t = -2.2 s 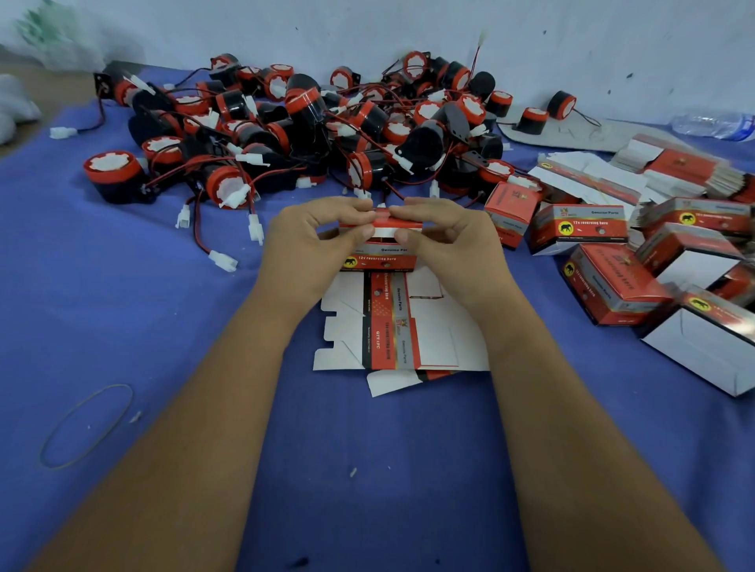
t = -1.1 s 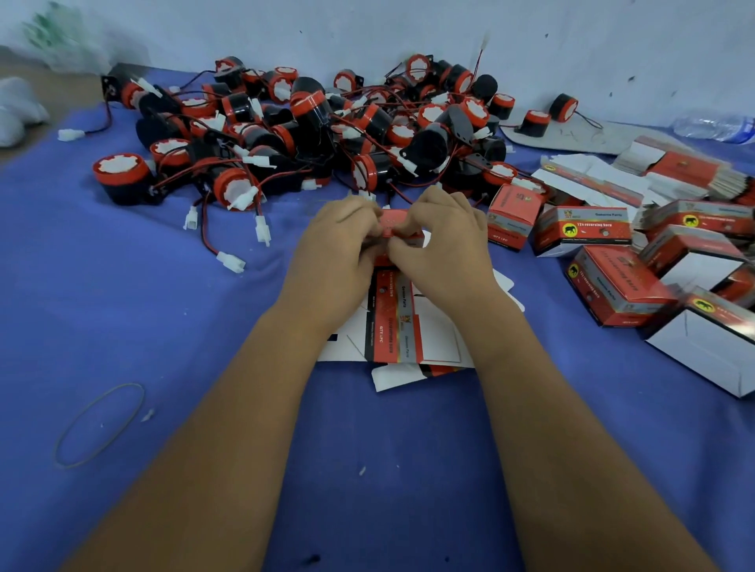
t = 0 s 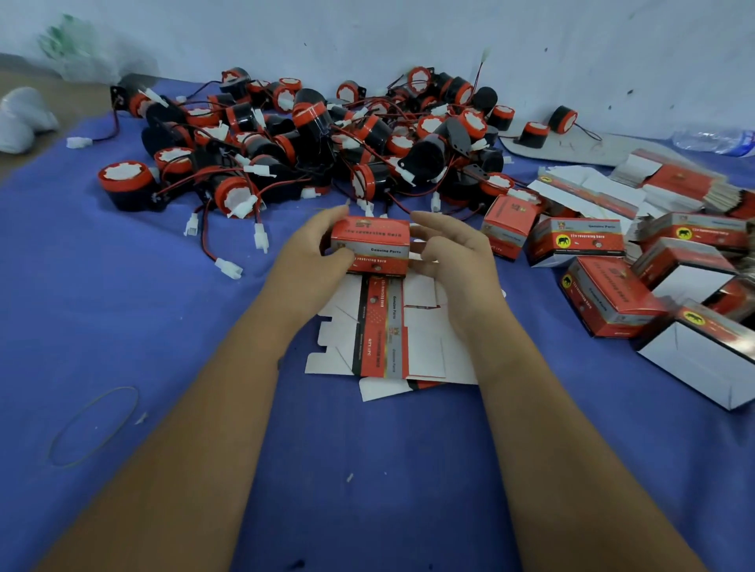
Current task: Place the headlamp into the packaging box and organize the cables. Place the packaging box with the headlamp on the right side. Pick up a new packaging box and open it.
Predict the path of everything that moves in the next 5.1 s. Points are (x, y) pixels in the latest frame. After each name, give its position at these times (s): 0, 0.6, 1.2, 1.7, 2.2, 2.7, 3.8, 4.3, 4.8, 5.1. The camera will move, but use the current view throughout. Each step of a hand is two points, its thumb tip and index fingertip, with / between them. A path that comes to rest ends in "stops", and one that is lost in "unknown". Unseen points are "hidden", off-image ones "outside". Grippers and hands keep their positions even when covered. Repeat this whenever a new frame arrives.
red packaging box: (370, 246) (375, 201) (539, 213) (673, 223) stops
red packaging box: (386, 327) (386, 327) (386, 327) (387, 321) (325, 240) (347, 215) (371, 236) (379, 243) (391, 242) (383, 242)
left hand: (346, 247)/(347, 201) (334, 226)/(351, 202) unknown
right hand: (426, 260)/(411, 218) (369, 235)/(409, 162) unknown

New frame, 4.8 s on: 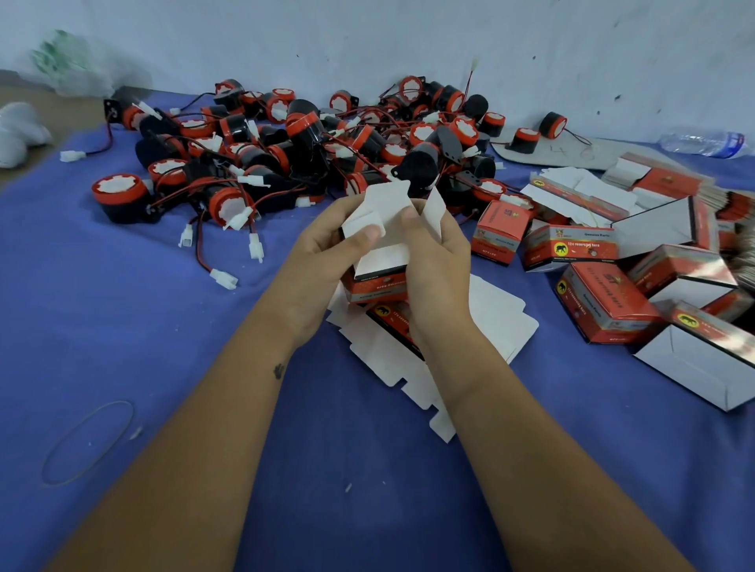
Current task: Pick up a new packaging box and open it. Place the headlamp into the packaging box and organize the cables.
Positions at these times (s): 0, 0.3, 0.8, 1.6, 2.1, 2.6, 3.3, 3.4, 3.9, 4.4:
red packaging box: (385, 251) (377, 251) (381, 259) (377, 253) (382, 227) (275, 190) (303, 199) (304, 199) (350, 210) (375, 249)
red and black headlamp with cable: (365, 188) (365, 188) (365, 188) (365, 188) (365, 188) (365, 188) (365, 171) (367, 172) (413, 179) (372, 243)
left hand: (374, 226)/(382, 195) (348, 226)/(355, 188) (361, 238)/(372, 218) (325, 204)/(333, 181) (343, 212)/(344, 212) (259, 190)/(244, 193) (292, 202)/(270, 192) (295, 201)/(265, 194) (358, 236)/(324, 190) (379, 282)/(371, 221)
right hand: (401, 209)/(395, 201) (413, 197)/(381, 189) (387, 234)/(384, 222) (373, 230)/(369, 215) (406, 214)/(397, 205) (407, 202)/(402, 190) (359, 187)/(355, 170) (365, 192)/(356, 173) (405, 200)/(434, 163) (375, 236)/(376, 216)

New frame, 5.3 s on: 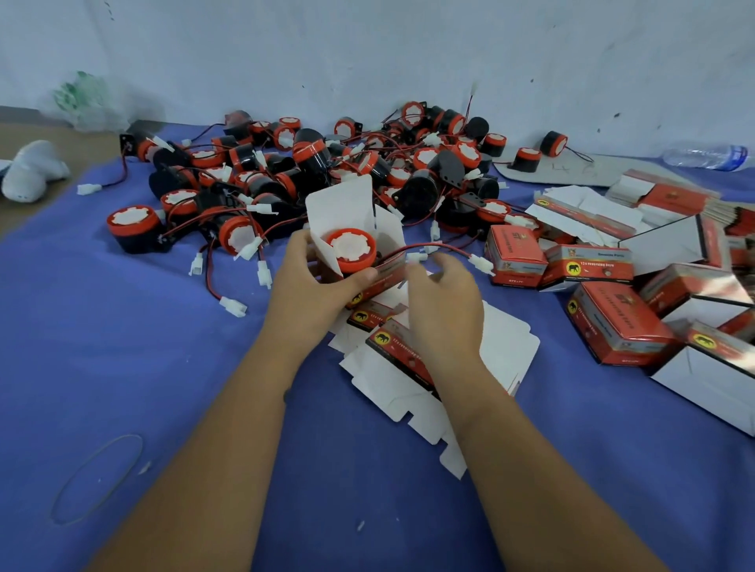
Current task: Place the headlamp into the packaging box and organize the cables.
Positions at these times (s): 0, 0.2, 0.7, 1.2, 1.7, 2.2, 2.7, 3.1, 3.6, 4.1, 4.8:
red packaging box: (363, 259) (373, 268) (381, 288) (382, 289) (383, 288) (384, 289) (387, 290) (380, 289) (379, 289) (386, 293) (388, 293)
red and black headlamp with cable: (350, 251) (360, 258) (369, 282) (368, 278) (370, 279) (371, 278) (373, 278) (370, 277) (369, 275) (372, 280) (375, 280)
left hand: (375, 266)/(334, 229) (383, 278)/(351, 239) (380, 302)/(367, 247) (382, 270)/(376, 243) (386, 274)/(385, 239) (385, 279)/(379, 241) (383, 278)/(375, 238) (375, 269)/(368, 240) (379, 244)/(375, 256) (377, 268)/(376, 249) (353, 248)/(374, 234)
right hand: (416, 258)/(418, 256) (467, 233)/(462, 235) (422, 262)/(416, 250) (402, 245)/(388, 244) (396, 237)/(406, 224) (413, 255)/(411, 226) (428, 245)/(414, 223) (393, 270)/(391, 249) (392, 273)/(382, 267) (410, 261)/(434, 218) (413, 248)/(421, 266)

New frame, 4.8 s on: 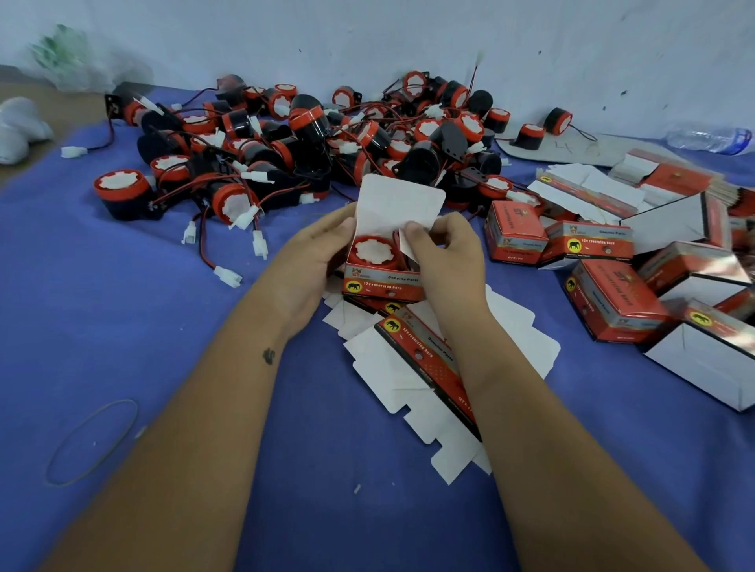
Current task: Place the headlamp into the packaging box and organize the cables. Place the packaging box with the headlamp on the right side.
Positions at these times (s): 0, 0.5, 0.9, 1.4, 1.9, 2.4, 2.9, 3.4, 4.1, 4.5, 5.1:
red packaging box: (387, 265) (389, 270) (390, 271) (386, 264) (377, 259) (376, 261) (376, 259) (380, 254) (389, 247) (466, 180) (579, 200)
red packaging box: hidden hidden hidden (389, 305) (389, 305) (389, 305) (389, 305) (389, 305) (389, 305) (389, 305) (415, 330)
left hand: (352, 219)/(373, 205) (372, 243)/(374, 210) (372, 250)/(370, 236) (368, 286)/(368, 238) (366, 270)/(366, 242) (363, 242)/(366, 221) (350, 243)/(359, 229) (364, 261)/(365, 249) (373, 246)/(387, 240) (343, 227)/(360, 213) (425, 290)/(408, 251)
right hand: (413, 220)/(421, 239) (409, 219)/(412, 232) (407, 239)/(394, 231) (440, 235)/(409, 228) (402, 255)/(394, 235) (397, 241)/(396, 227) (394, 241)/(394, 225) (394, 266)/(399, 251) (388, 264)/(400, 255) (456, 201)/(489, 172) (523, 197)/(549, 161)

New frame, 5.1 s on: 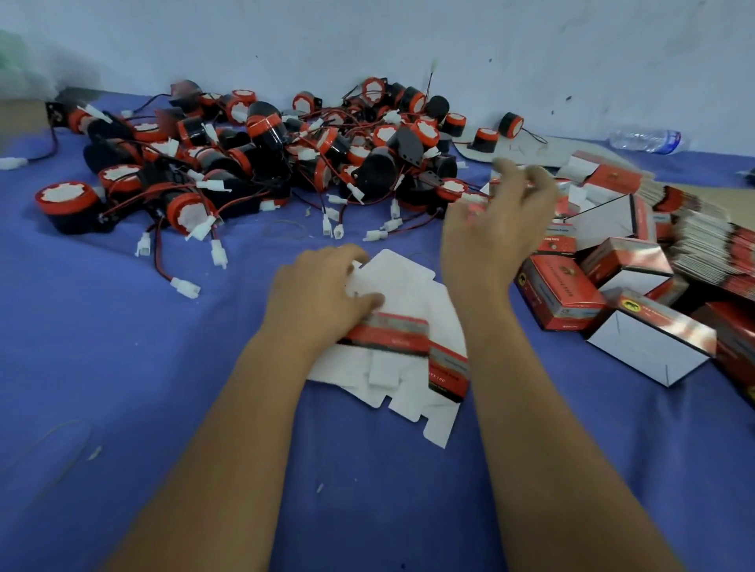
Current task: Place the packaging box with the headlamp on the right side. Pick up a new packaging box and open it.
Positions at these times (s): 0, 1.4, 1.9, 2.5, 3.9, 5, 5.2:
red packaging box: (377, 331) (341, 222) (366, 232) (372, 226) (358, 241) (355, 249) (357, 249)
left hand: (385, 292)/(368, 255) (340, 237)/(317, 170) (375, 284)/(342, 178) (383, 279)/(343, 193) (335, 225)/(338, 183) (333, 239)/(345, 209) (341, 243)/(346, 206)
right hand: (470, 201)/(492, 167) (349, 233)/(348, 241) (390, 233)/(373, 221) (406, 202)/(396, 190) (378, 200)/(359, 198) (363, 235)/(361, 221) (384, 212)/(360, 213)

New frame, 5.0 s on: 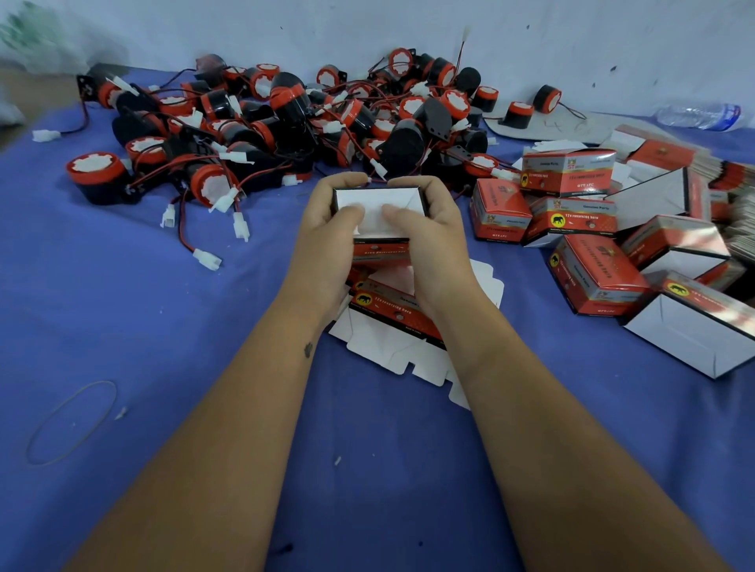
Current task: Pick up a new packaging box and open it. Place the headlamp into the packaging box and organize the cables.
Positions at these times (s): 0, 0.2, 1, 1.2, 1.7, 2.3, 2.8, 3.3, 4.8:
red packaging box: (379, 222) (381, 221) (354, 219) (317, 185) (321, 178) (308, 174) (362, 209) (359, 215) (365, 237)
red and black headlamp with cable: (402, 146) (402, 146) (402, 146) (402, 146) (402, 127) (411, 141) (369, 197) (352, 203) (356, 234)
left hand: (356, 212)/(370, 179) (364, 215)/(370, 176) (329, 191)/(350, 190) (286, 177)/(298, 179) (326, 194)/(299, 177) (332, 191)/(279, 165) (366, 249)/(342, 186) (352, 255)/(343, 191) (344, 226)/(350, 200)
right hand: (387, 208)/(386, 192) (410, 183)/(385, 184) (380, 202)/(362, 174) (424, 194)/(419, 168) (397, 141)/(422, 93) (402, 163)/(430, 128) (363, 229)/(373, 179) (349, 223)/(361, 188) (397, 206)/(399, 202)

